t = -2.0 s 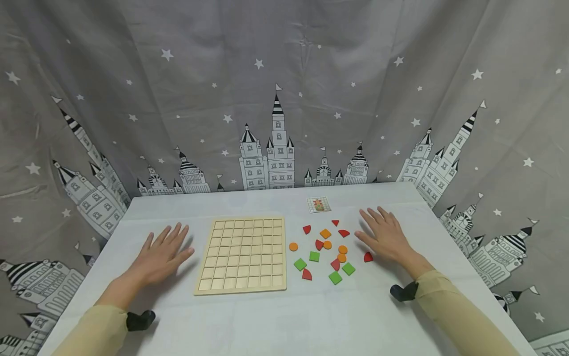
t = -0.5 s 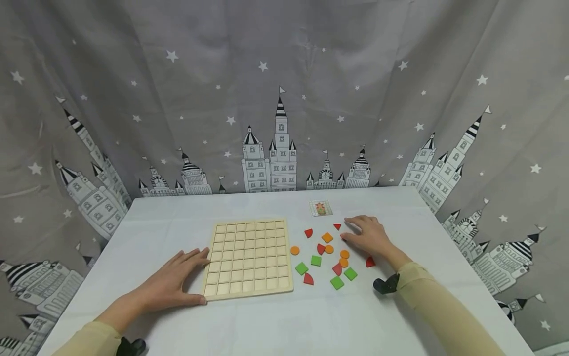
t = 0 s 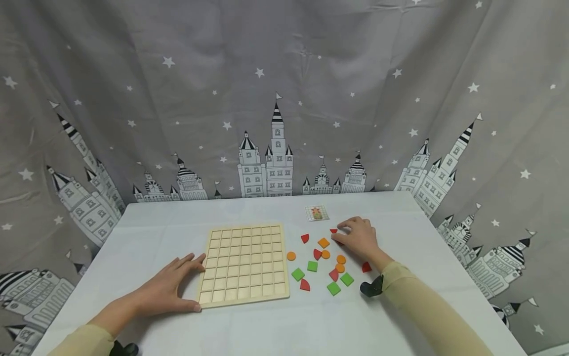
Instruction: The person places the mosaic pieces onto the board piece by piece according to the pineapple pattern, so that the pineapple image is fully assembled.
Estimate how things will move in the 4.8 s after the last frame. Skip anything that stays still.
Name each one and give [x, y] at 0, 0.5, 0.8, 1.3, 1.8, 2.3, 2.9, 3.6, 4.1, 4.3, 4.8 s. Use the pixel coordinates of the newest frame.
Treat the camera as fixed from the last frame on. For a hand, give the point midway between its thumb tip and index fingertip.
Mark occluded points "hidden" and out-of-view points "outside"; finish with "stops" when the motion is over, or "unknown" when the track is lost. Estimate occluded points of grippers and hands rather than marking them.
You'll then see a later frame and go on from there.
red triangle tile: [333, 231] [333, 231] [333, 230] [334, 230] [333, 229] [332, 229] [326, 227] [263, 233] [247, 239] stops
right hand: [325, 231] [326, 230] [326, 229] [326, 230] [325, 229] [323, 229] [316, 228] [256, 232] [238, 238] stops

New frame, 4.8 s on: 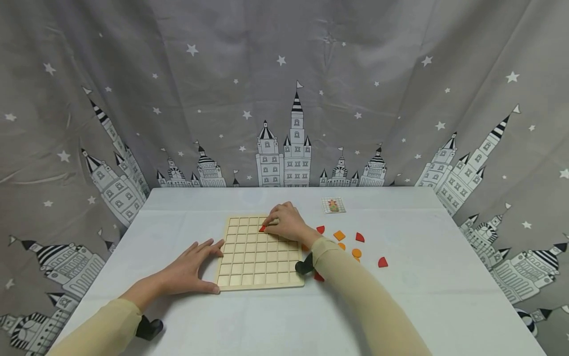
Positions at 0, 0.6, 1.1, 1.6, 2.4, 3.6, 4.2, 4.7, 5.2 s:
right hand: [254, 228] [254, 227] [257, 224] [275, 216] [326, 226] [331, 233] stops

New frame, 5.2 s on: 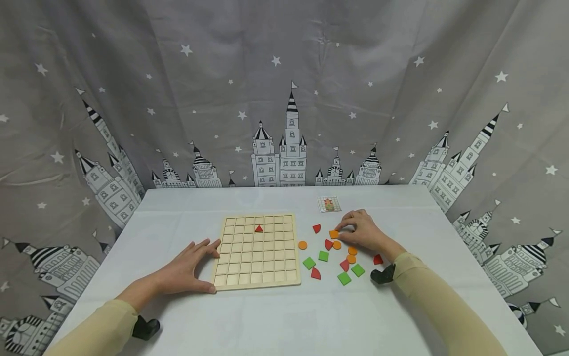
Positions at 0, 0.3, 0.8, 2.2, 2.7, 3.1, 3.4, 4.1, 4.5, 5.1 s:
orange square tile: [334, 234] [334, 233] [314, 227] [259, 236] stops
right hand: [326, 234] [325, 233] [307, 227] [252, 235] [252, 234] [252, 235] [259, 233] [308, 228] [335, 231] [345, 234]

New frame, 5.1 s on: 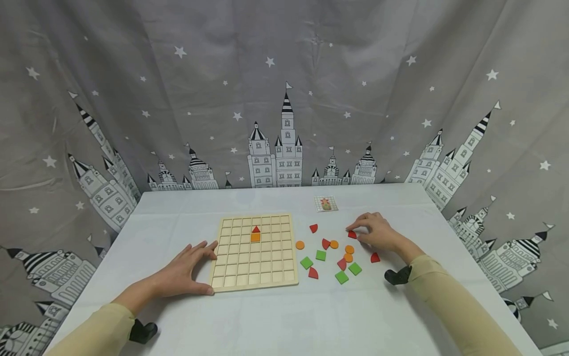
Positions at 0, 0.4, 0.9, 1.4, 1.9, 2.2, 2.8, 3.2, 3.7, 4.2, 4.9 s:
red quarter-circle tile: [352, 234] [351, 235] [350, 235] [350, 234] [349, 234] [349, 234] [337, 228] [306, 227] [279, 231] [268, 235] [265, 235]
right hand: [342, 234] [340, 235] [338, 236] [336, 236] [335, 236] [335, 236] [323, 230] [291, 229] [265, 233] [253, 237] [251, 235]

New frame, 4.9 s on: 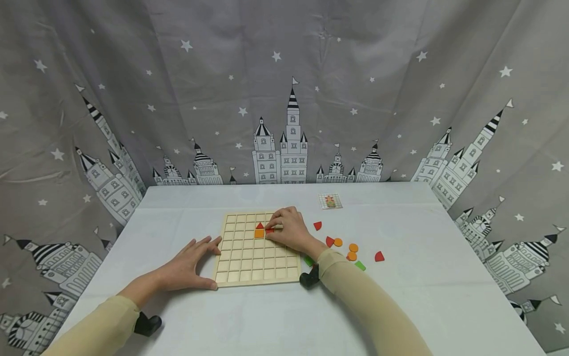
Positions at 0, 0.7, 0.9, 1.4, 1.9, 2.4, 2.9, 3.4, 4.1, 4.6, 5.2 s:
right hand: [255, 232] [256, 231] [258, 228] [280, 222] [308, 225] [312, 225] [309, 226] stops

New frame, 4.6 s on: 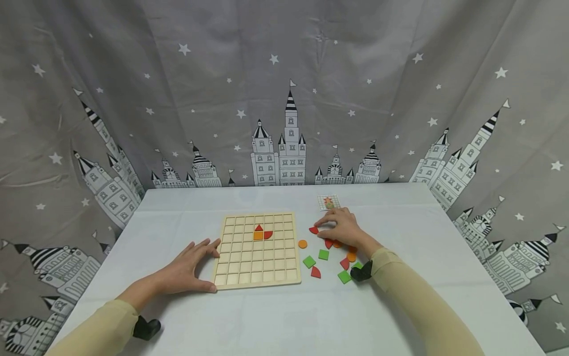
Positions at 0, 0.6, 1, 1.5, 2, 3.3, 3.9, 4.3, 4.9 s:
red quarter-circle tile: [314, 230] [314, 230] [313, 231] [312, 229] [292, 228] [248, 235] stops
right hand: [306, 230] [306, 230] [306, 230] [304, 230] [285, 229] [241, 236] [241, 235] [241, 236] [243, 230]

